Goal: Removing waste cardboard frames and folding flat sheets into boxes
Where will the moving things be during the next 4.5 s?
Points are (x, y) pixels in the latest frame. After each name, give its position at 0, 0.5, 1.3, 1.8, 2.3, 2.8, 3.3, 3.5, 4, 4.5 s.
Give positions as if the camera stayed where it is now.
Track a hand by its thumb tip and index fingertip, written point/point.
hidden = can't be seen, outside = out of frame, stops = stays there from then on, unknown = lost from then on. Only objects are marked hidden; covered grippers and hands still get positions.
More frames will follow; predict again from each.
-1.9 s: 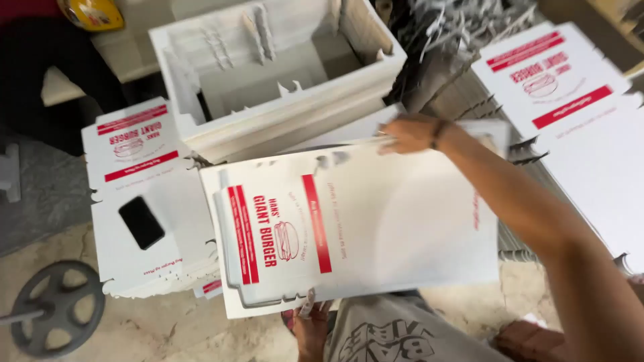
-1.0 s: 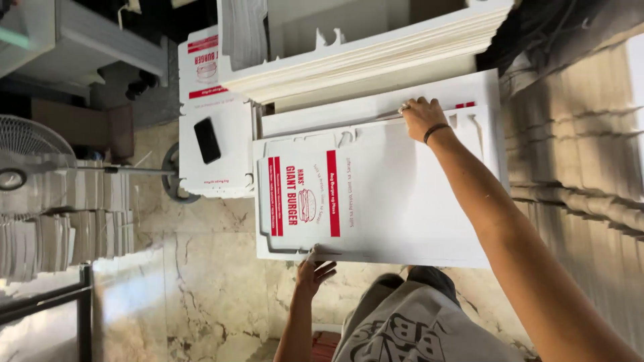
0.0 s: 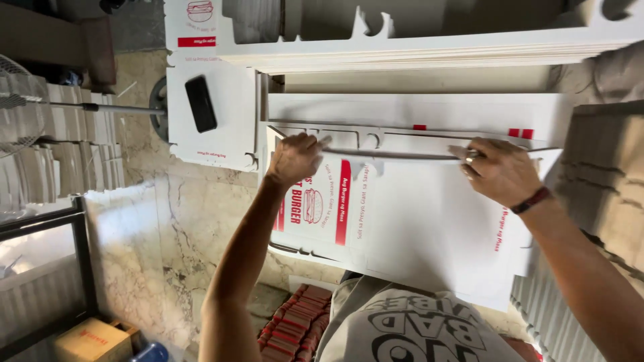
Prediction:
bunch of printed burger box sheets: (397, 211) (383, 204) (369, 199) (360, 196) (375, 199) (379, 202) (385, 199) (388, 199) (393, 206) (394, 209)
white waste cardboard frame: (377, 151) (360, 145) (370, 137) (362, 134) (373, 133) (378, 138) (369, 132) (377, 134) (382, 136) (385, 144)
left hand: (317, 147)/(331, 138) (286, 142)/(288, 129) (269, 133)/(276, 122) (269, 130)/(273, 122) (296, 131)/(291, 106) (478, 235)/(511, 192) (477, 242)/(508, 204) (478, 242)/(509, 204) (491, 269)/(505, 235) (474, 274)/(510, 242)
right hand: (469, 157)/(451, 149) (468, 150)/(466, 147) (508, 153)/(524, 149) (512, 155)/(527, 142) (528, 156)/(546, 144) (535, 178)/(545, 168) (507, 187)/(521, 181) (508, 198)/(517, 186) (502, 223)/(519, 219) (525, 260)/(528, 259)

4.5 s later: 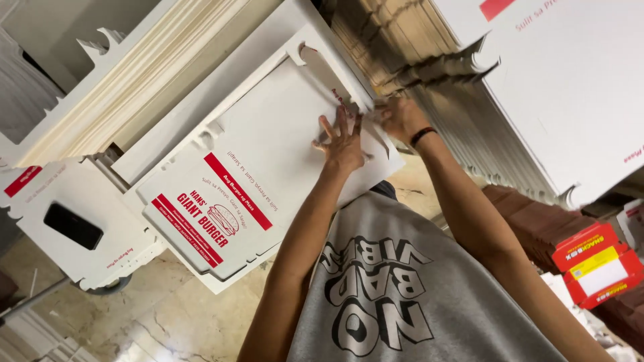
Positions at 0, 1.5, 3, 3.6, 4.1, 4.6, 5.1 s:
bunch of printed burger box sheets: (267, 166) (270, 160) (273, 165) (277, 158) (273, 166) (291, 163) (287, 165)
white waste cardboard frame: (209, 126) (213, 128) (202, 136) (202, 135) (201, 141) (214, 130) (218, 130)
left hand: (360, 159)/(358, 117) (367, 174)/(362, 132) (276, 225)/(273, 187) (279, 219)/(281, 185) (278, 222)/(307, 209) (255, 227)/(257, 200) (212, 264)/(220, 256)
right hand: (376, 119)/(381, 117) (382, 158)/(383, 186) (289, 229)/(291, 244) (295, 224)/(299, 240) (288, 218)/(292, 225) (303, 221)/(308, 221) (300, 220)/(303, 226)

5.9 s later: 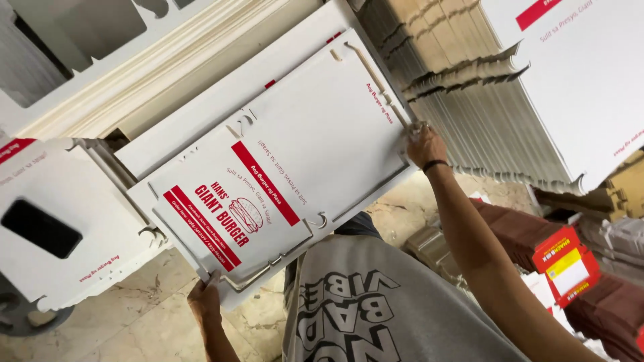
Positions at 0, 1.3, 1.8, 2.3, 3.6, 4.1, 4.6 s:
bunch of printed burger box sheets: (287, 169) (302, 154) stops
white waste cardboard frame: (236, 119) (272, 175) (180, 80) outside (182, 36) (190, 45) (173, 13)
left hand: (217, 273)/(220, 277) outside outside outside outside outside outside

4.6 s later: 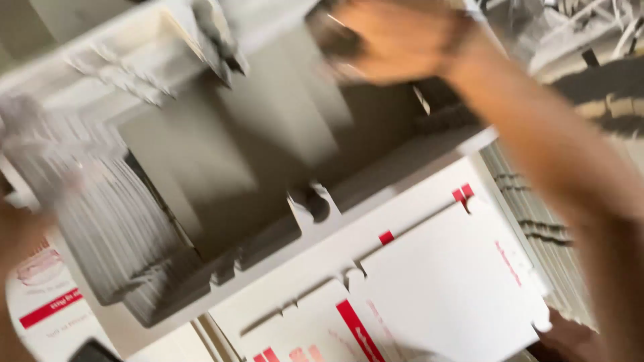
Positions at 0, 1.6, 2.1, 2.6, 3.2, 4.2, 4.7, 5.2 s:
bunch of printed burger box sheets: (402, 297) (398, 354) (369, 355) outside outside outside stops
bunch of printed burger box sheets: (352, 251) (352, 251) (352, 251) (352, 251) (352, 251) (352, 251) (373, 270) (388, 272)
left hand: (101, 186)/(63, 130) outside outside outside outside outside outside outside
right hand: (329, 86)/(328, 40) (534, 341)/(523, 322) outside/(566, 350) outside outside unknown

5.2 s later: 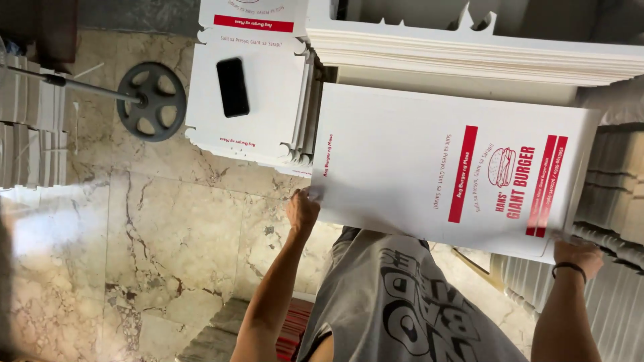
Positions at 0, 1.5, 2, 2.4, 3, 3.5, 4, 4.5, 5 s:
bunch of printed burger box sheets: (448, 171) (436, 164) (447, 165) (446, 170) (454, 170) (440, 168) (444, 176) (460, 172) (454, 163)
left hand: (315, 199)/(317, 192) (305, 206)/(330, 194) (376, 213)/(375, 208) (337, 212)/(341, 208) (350, 200)/(346, 187) (338, 205)/(338, 202) (434, 227)/(421, 225) (512, 235)/(528, 185) (532, 190)/(534, 149)
right hand: (551, 234)/(574, 243) (511, 250)/(535, 246) (523, 249)/(473, 245) (560, 242)/(551, 256) (639, 298)/(604, 285) (558, 250)/(547, 242) (571, 262)/(558, 257) (578, 262)/(560, 283) (588, 257)/(572, 258)

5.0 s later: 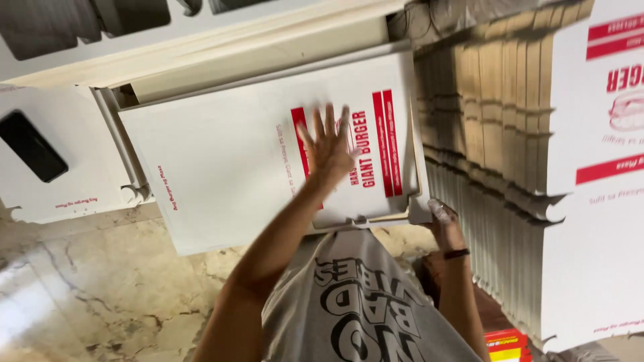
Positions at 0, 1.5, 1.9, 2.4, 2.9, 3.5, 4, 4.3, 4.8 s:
bunch of printed burger box sheets: (277, 151) (297, 156) (300, 157) (298, 155) (301, 165) (280, 165) (288, 163) (293, 164) (287, 164)
left hand: (360, 150)/(345, 108) (351, 147)/(372, 100) (361, 154)/(371, 98) (292, 117)/(284, 85) (230, 130)/(224, 110) (285, 232)/(319, 210) (300, 225)/(332, 218) (305, 224)/(336, 218) (297, 223)/(332, 205)
right hand: (426, 198)/(421, 197) (374, 65)/(373, 65) (354, 70)/(357, 64) (409, 203)/(408, 202) (319, 224)/(321, 226) (312, 225)/(316, 225) (318, 224)/(321, 225) (315, 224)/(319, 225) (316, 224)/(326, 222)

